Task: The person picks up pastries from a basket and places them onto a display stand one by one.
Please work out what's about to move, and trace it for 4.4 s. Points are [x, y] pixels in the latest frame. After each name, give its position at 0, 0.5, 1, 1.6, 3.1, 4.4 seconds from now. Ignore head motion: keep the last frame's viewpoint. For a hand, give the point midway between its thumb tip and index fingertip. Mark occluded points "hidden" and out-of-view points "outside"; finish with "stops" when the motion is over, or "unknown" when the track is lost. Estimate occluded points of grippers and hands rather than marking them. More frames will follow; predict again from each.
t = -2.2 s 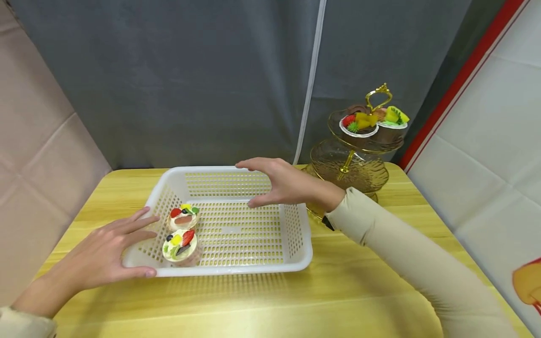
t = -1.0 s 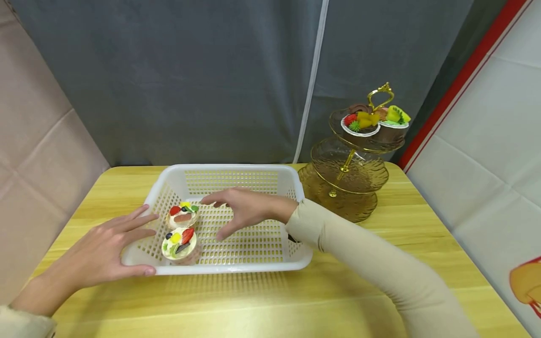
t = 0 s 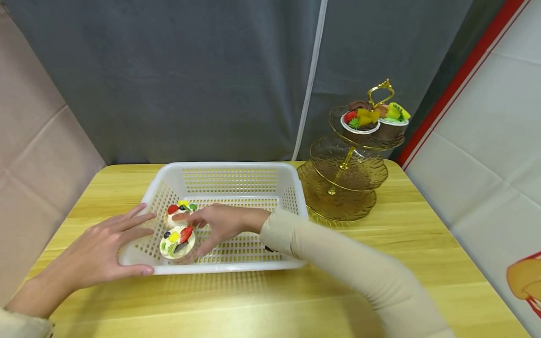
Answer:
round pink cream cake with fruit topping: [178, 244] [177, 243] [175, 243] [174, 243] [182, 225] [233, 187]
right hand: [183, 240] [178, 243] [174, 243] [171, 245] [181, 230] [230, 187]

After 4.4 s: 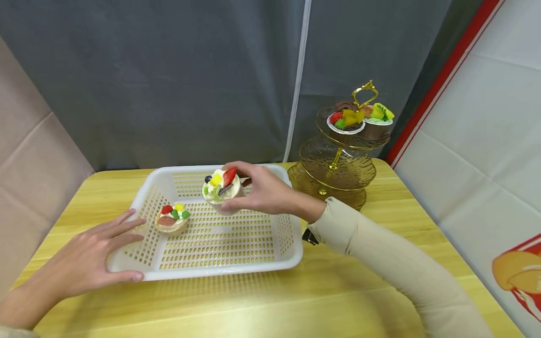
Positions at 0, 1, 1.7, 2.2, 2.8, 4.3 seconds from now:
round pink cream cake with fruit topping: [222, 190] [274, 171] [298, 165] [307, 165] [320, 165] [356, 166]
right hand: [219, 190] [273, 170] [299, 162] [308, 161] [321, 161] [356, 162]

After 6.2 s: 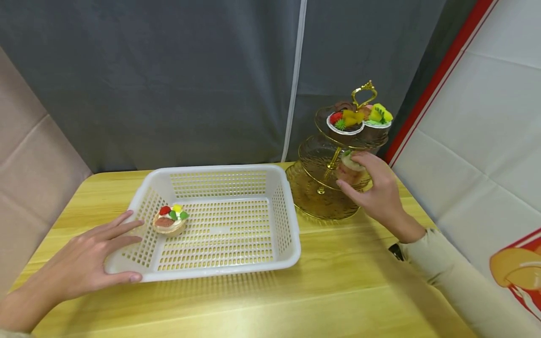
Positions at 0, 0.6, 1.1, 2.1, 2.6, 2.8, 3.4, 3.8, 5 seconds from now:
right hand: [345, 170] [304, 177] [270, 184] [230, 200] [219, 204] [218, 202] [208, 201] [196, 205] [167, 218]

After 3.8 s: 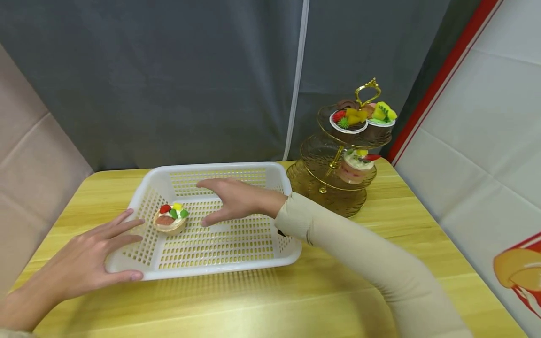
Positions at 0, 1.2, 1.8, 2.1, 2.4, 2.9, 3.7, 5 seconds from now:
small cream tart with fruit topping: [172, 220] [172, 220] [169, 217] [168, 216] [168, 217] [173, 215] [175, 204] [248, 175]
right hand: [196, 204] [167, 217] [165, 218] [165, 220] [164, 225] [169, 223] [173, 204] [242, 177]

